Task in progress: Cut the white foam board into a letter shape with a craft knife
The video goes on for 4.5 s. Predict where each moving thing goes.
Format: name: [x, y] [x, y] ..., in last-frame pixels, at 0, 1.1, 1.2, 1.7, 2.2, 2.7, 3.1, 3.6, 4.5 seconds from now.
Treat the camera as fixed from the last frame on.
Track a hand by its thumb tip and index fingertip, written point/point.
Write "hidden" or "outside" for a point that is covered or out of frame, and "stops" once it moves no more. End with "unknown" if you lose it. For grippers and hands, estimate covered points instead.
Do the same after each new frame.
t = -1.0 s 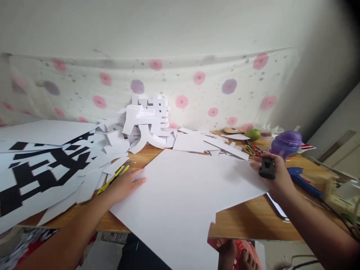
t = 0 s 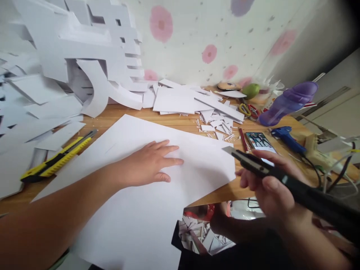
large white foam board: [143, 187] [138, 192] stops
black craft knife: hidden [230, 215] [230, 216] [231, 222] [230, 224] [229, 233] [229, 240] [234, 255] outside
left hand: [169, 178]/[182, 163] [169, 177]/[185, 172] [169, 178]/[186, 172] [173, 178]/[187, 171] [173, 173]/[187, 171] [156, 163]/[187, 170] [154, 164]/[185, 169] [153, 163]/[186, 168] [152, 161]/[183, 168]

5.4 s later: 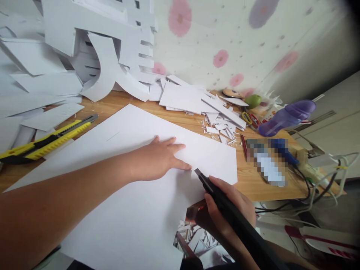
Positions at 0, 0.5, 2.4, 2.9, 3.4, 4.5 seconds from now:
large white foam board: [141, 186] [141, 186] hidden [204, 155] [192, 152] [192, 146]
black craft knife: [235, 218] [238, 218] hidden hidden [279, 242] [224, 189]

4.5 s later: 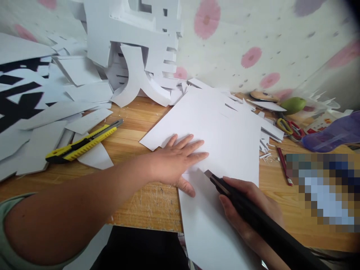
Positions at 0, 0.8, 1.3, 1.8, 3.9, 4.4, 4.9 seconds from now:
black craft knife: [262, 224] [275, 247] [283, 256] [301, 259] [344, 254] [282, 238] [274, 231]
right hand: [221, 195]/[221, 181] [227, 212]/[226, 195] [238, 225]/[234, 207] [249, 229]/[241, 210] [294, 237]/[293, 207] [225, 193]/[228, 181] [220, 194]/[223, 180]

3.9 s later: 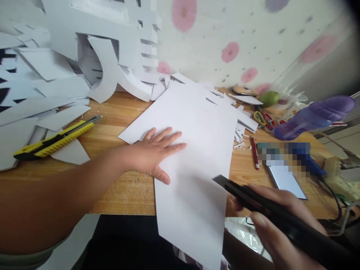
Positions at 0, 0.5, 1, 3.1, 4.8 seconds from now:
black craft knife: [281, 219] [233, 211] [229, 207] [248, 221] hidden
right hand: [249, 211]/[251, 187] [195, 180]/[198, 170] [191, 181]/[195, 168] [224, 207]/[216, 200] unknown

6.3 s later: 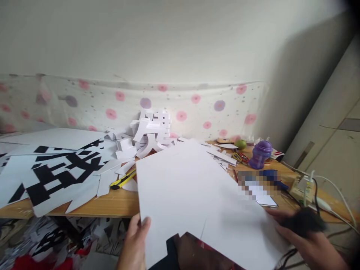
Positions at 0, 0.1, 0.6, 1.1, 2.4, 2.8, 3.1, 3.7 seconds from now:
large white foam board: [194, 199] [184, 196] [180, 188] [178, 189] [173, 193] stops
black craft knife: hidden [268, 199] [278, 175] [253, 206] [230, 203] [230, 203] [233, 207] [242, 223]
left hand: [154, 213]/[150, 210] [144, 221]/[140, 219] [175, 243]/[170, 261] [199, 195]/[205, 190] [200, 205]/[206, 196] stops

